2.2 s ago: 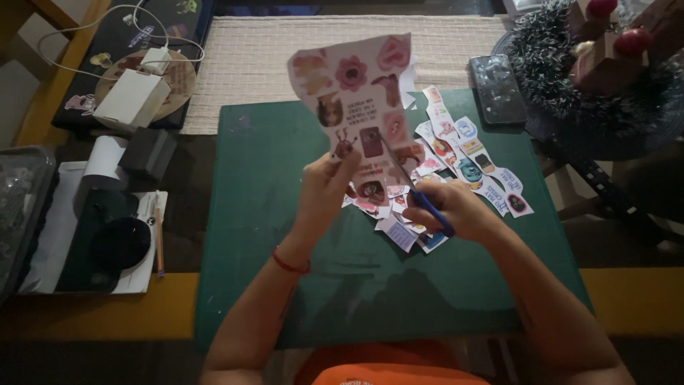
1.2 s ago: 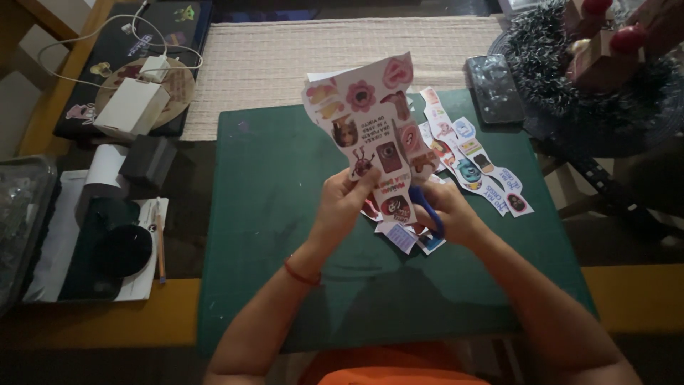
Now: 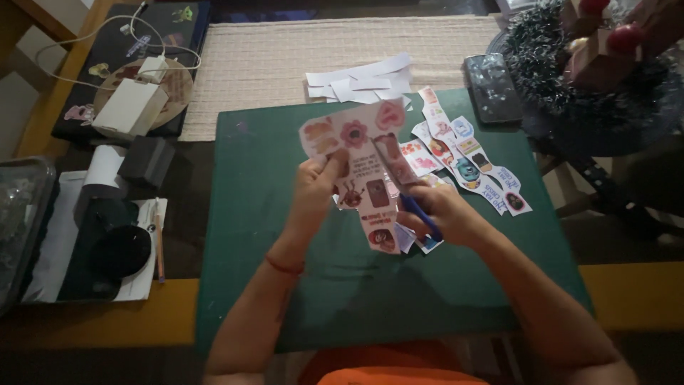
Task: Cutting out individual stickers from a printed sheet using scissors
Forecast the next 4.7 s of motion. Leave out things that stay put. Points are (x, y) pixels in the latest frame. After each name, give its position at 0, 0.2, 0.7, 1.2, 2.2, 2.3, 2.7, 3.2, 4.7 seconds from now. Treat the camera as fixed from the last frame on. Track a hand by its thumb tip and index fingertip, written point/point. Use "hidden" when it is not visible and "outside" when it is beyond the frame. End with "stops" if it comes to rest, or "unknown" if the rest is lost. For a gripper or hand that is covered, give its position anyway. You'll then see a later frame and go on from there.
blue-handled scissors: (406, 197) (408, 196) (421, 204) (414, 170) (440, 161) (438, 163) (420, 203) (396, 208) (413, 198)
printed sticker sheet: (363, 169) (371, 176) (389, 180) (396, 187) (377, 176) (348, 157) (297, 133) (349, 152) (352, 148)
left hand: (347, 146)/(343, 186) (354, 155)/(337, 196) (380, 164)/(375, 209) (382, 175)/(383, 205) (353, 155)/(363, 172) (328, 139)/(343, 159) (269, 122)/(273, 133) (334, 157)/(330, 143) (342, 151)/(346, 154)
right hand: (395, 223)/(407, 223) (394, 224)/(405, 219) (395, 228)/(397, 208) (396, 218)/(405, 211) (415, 174)/(422, 182) (417, 181)/(423, 186) (412, 233)/(418, 230) (384, 237)/(397, 231) (406, 228)/(418, 222)

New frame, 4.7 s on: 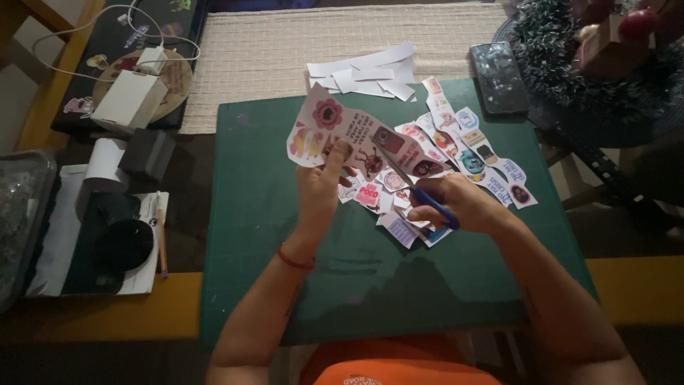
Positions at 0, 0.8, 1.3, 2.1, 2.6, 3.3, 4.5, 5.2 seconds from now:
printed sticker sheet: (353, 139) (359, 134) (365, 135) (379, 138) (380, 141) (377, 138) (387, 161) (395, 164)
left hand: (343, 142)/(347, 146) (354, 156)/(355, 168) (365, 156)/(363, 166) (374, 157)/(374, 171) (380, 162)/(381, 177) (373, 157)/(371, 168) (366, 160)/(370, 174) (392, 164)/(399, 175)
right hand: (407, 221)/(420, 214) (396, 224)/(405, 218) (398, 225)/(409, 219) (391, 222)/(404, 220) (388, 216)/(404, 223) (393, 209)/(406, 217) (390, 215)/(410, 223) (392, 213)/(414, 219)

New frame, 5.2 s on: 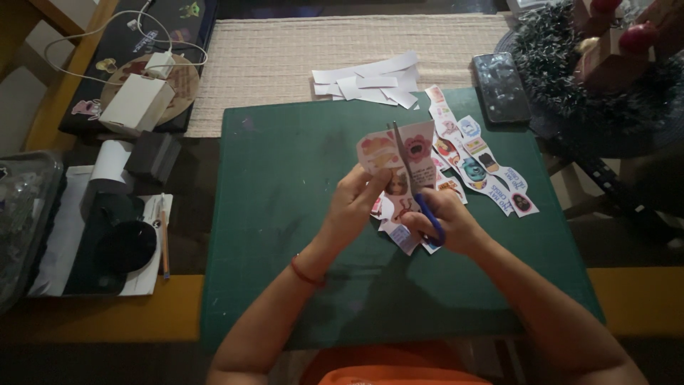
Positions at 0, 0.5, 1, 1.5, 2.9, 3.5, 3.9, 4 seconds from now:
blue-handled scissors: (417, 196) (415, 195) (421, 187) (464, 164) (450, 168) (425, 205) stops
printed sticker sheet: (399, 171) (399, 168) (383, 168) (382, 168) (384, 159) (390, 173) stops
sticker strip with pink flower: hidden hidden (422, 153) (419, 161) (459, 157) stops
left hand: (396, 172)/(403, 183) (395, 167)/(407, 182) (382, 161)/(388, 176) (382, 162)/(394, 168) (380, 178)/(386, 176) (390, 182)/(391, 193) stops
right hand: (395, 220)/(417, 227) (394, 220)/(417, 228) (403, 207)/(418, 222) (431, 189)/(435, 178) (430, 196)/(436, 177) (416, 232)/(422, 223) (416, 232)/(422, 228) (415, 231)/(424, 229)

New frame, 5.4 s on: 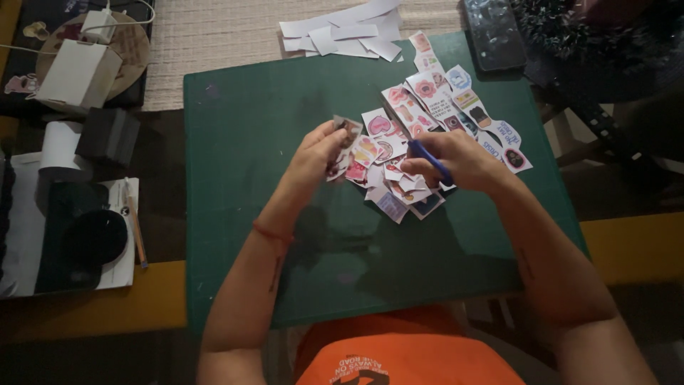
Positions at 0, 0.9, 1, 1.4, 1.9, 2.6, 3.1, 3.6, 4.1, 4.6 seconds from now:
blue-handled scissors: (417, 149) (409, 154) (408, 153) (417, 136) (431, 125) (403, 164) (401, 165) (400, 162) (486, 98) (479, 99)
printed sticker sheet: (342, 147) (358, 149) (360, 144) (390, 162) (395, 153) (350, 105) (372, 119) (361, 137) (364, 165) hidden
sticker strip with heart and lips: (413, 120) (413, 120) (413, 120) (413, 120) (413, 120) (413, 120) (413, 120) (413, 120) (413, 120) (490, 127)
left hand: (347, 130)/(355, 134) (353, 155)/(368, 109) (351, 147)/(359, 102) (395, 160)/(394, 131) (382, 157)/(382, 170) (335, 120)/(345, 131) (357, 131)/(361, 146) (358, 138)/(358, 156) (370, 161)/(344, 151) (410, 139)/(431, 125)
right hand: (401, 173)/(411, 173) (399, 182)/(411, 181) (399, 181)/(408, 178) (396, 156)/(405, 162) (407, 146)/(419, 154) (392, 190)/(397, 189) (391, 196)/(394, 188) (388, 189)/(404, 189) (462, 112)/(464, 116) (454, 114)/(464, 111)

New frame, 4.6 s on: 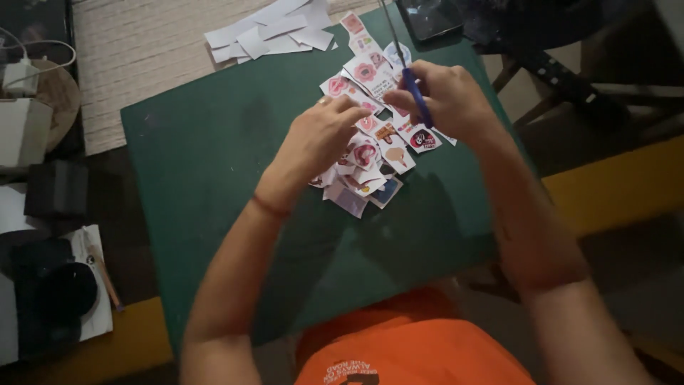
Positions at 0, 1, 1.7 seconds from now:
blue-handled scissors: (408, 76) (412, 66) (351, 156)
sticker strip with heart and lips: (371, 124) (371, 92) (134, 164)
left hand: (353, 130)/(370, 111) (322, 121)/(318, 100) (291, 159)/(269, 135)
right hand: (385, 98)/(398, 91) (387, 89)/(400, 86) (352, 181)/(355, 181)

